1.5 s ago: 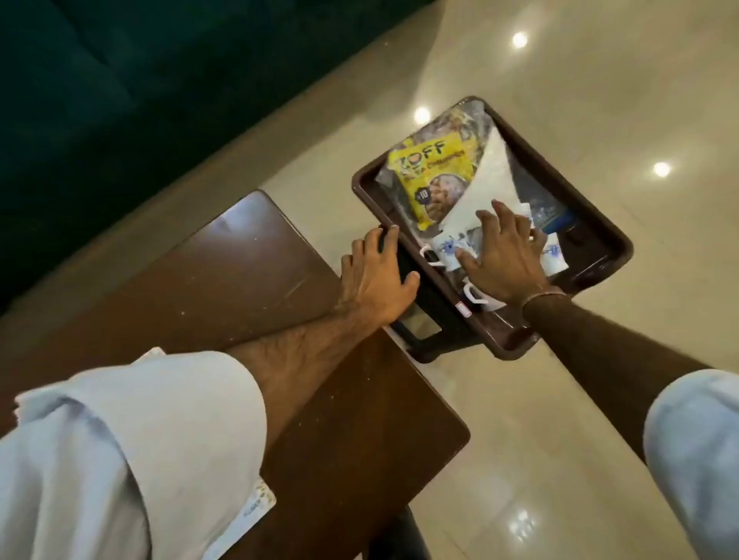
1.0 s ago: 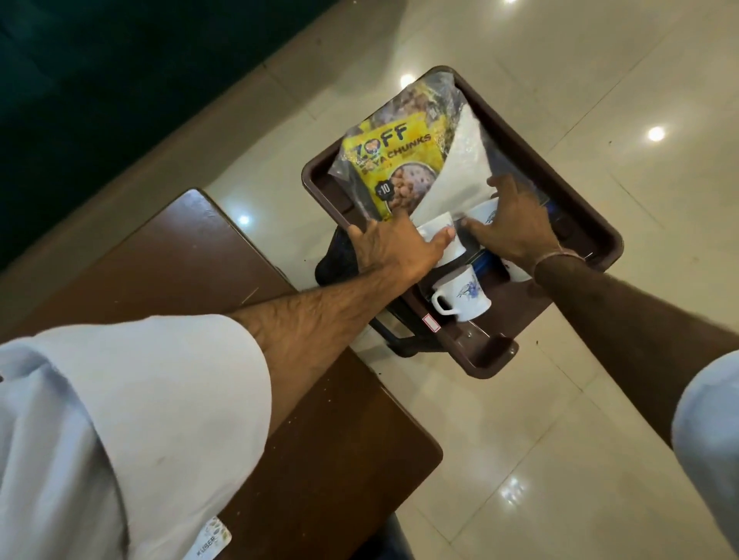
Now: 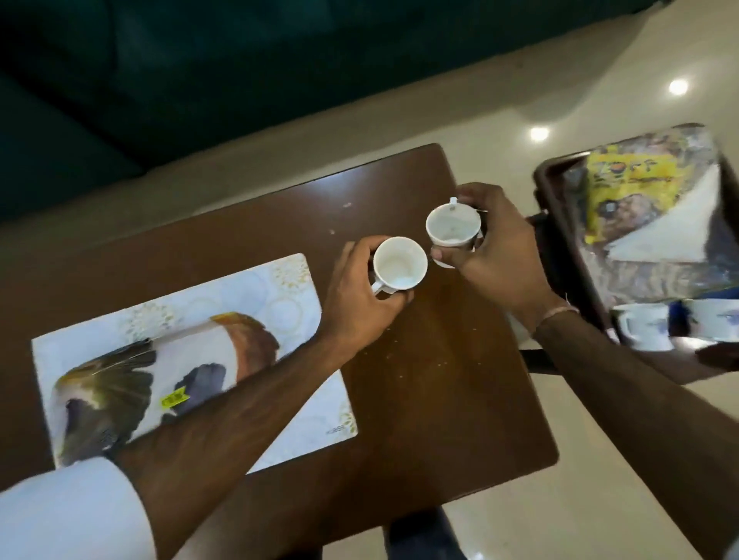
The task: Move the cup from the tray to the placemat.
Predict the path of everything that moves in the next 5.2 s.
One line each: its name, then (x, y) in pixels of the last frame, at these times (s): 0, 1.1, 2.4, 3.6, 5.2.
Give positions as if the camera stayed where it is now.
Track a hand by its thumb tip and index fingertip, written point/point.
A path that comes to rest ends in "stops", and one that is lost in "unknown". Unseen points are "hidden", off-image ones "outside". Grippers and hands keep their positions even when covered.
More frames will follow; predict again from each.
white cup with blue print: (398, 264) (149, 428) hidden hidden (140, 432)
white cup with blue print: (453, 229) (78, 405) hidden hidden (78, 412)
white cup with blue print: (645, 327) (645, 327) (645, 327) (518, 285) (163, 370)
white cup with blue print: (712, 320) hidden hidden (599, 277) (184, 419)
left hand: (414, 291)/(389, 240) (168, 446)/(126, 413) (636, 312)/(620, 285) (532, 323)/(537, 259) (122, 374)/(154, 337)
right hand: (431, 254)/(459, 194) (128, 415)/(86, 372) (662, 283)/(676, 261) (564, 295)/(607, 255) (181, 451)/(209, 397)

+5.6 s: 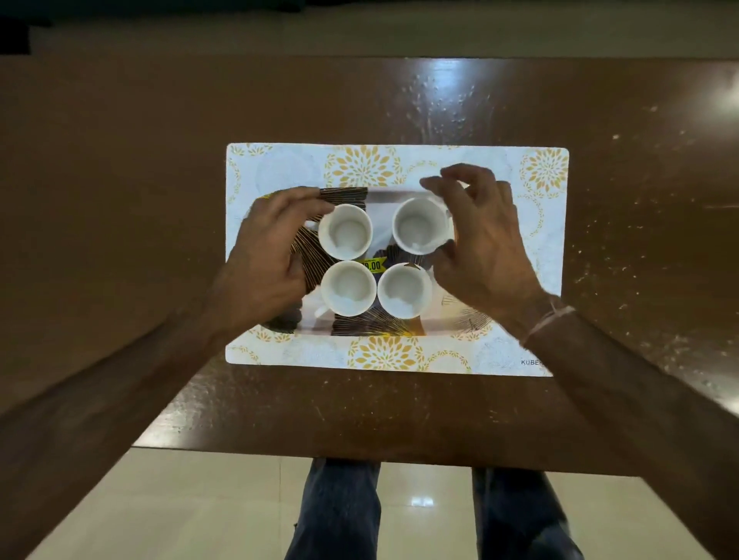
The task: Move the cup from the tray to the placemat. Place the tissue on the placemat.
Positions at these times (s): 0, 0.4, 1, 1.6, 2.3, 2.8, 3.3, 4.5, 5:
white cup with blue print: (420, 225) (405, 233) stops
left hand: (295, 261)/(326, 209) (305, 238)/(342, 198) (318, 223)/(354, 157) (593, 227)/(606, 205) (474, 280)/(455, 189) outside outside outside outside
right hand: (438, 240)/(431, 186) (407, 235)/(400, 204) (498, 221)/(483, 179) outside (423, 325)/(437, 261) outside outside unknown

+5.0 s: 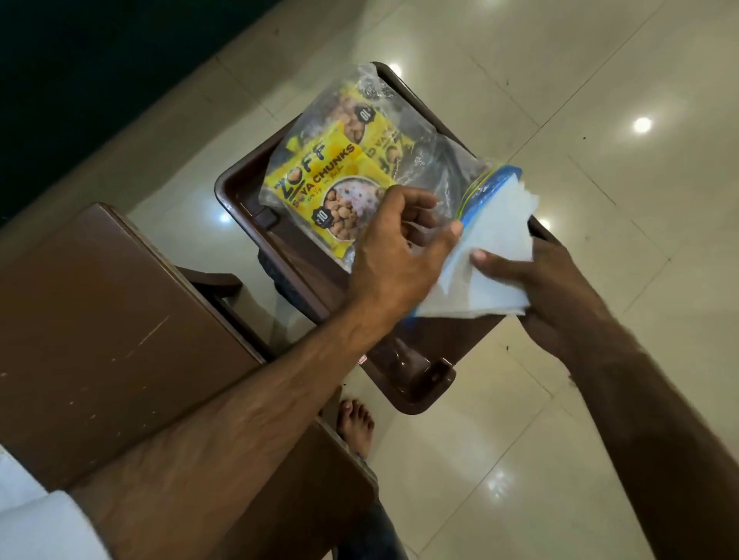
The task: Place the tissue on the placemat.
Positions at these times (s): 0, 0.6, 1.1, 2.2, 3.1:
folded white tissue: (491, 260) (312, 351) (97, 546) outside outside
clear zip plastic bag: (393, 173) (421, 167) stops
left hand: (450, 223)/(432, 206) (270, 409)/(278, 339) outside/(38, 551) outside outside
right hand: (472, 258)/(475, 230) (273, 369)/(355, 264) outside/(31, 554) outside (6, 524)/(2, 441)

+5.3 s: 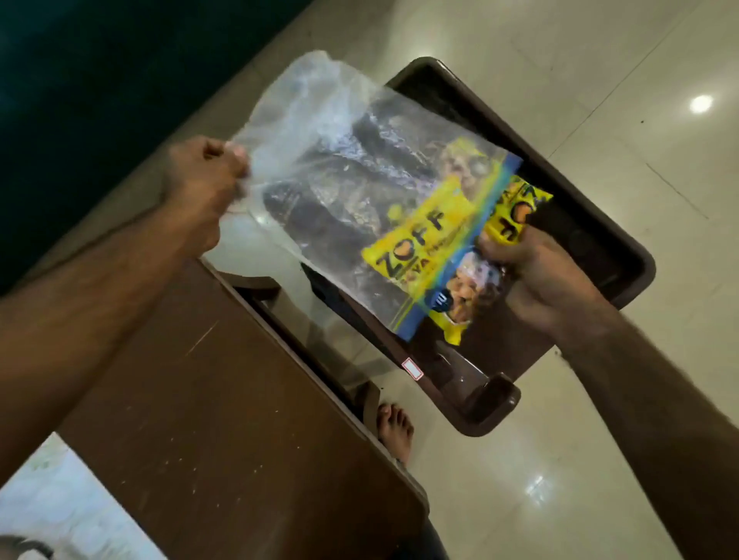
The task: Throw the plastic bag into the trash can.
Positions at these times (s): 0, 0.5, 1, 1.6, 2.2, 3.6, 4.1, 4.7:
clear zip plastic bag: (364, 191) (346, 206) (226, 205) hidden hidden hidden outside outside
yellow Zoff snack bag: (436, 260) (444, 288) stops
yellow Zoff snack bag: (494, 191) (510, 226) (486, 209) (338, 332) hidden hidden hidden hidden
left hand: (243, 147)/(245, 151) (314, 235)/(303, 243) (195, 213)/(244, 172) outside unknown
right hand: (473, 244)/(460, 230) (480, 268)/(477, 249) (478, 191)/(538, 168) outside unknown

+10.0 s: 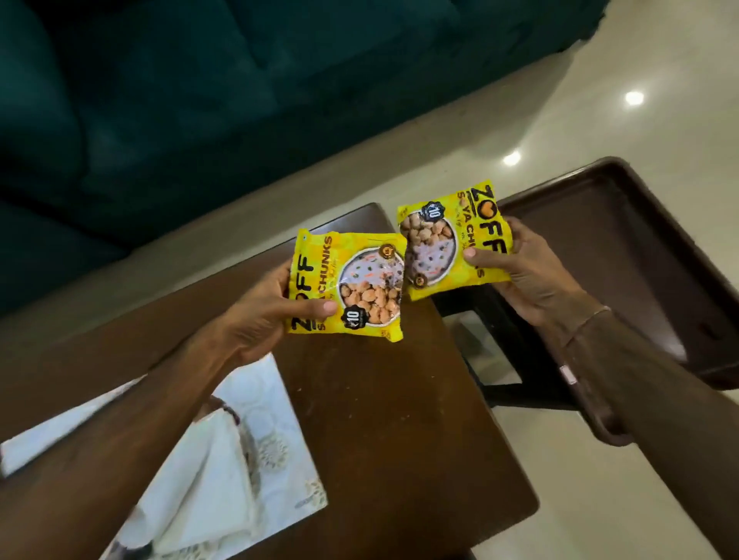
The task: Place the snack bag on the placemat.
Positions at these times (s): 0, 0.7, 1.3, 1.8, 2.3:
yellow Zoff snack bag: (349, 285) outside outside outside outside
yellow Zoff snack bag: (455, 239) (152, 398) (178, 411) (201, 448) (218, 457)
left hand: (338, 318)/(336, 275) outside outside/(2, 527) outside/(16, 515) (32, 532)/(3, 485)
right hand: (466, 258)/(469, 226) (147, 370)/(159, 362) (170, 389)/(173, 385) (181, 432)/(193, 422) (194, 441)/(225, 389)

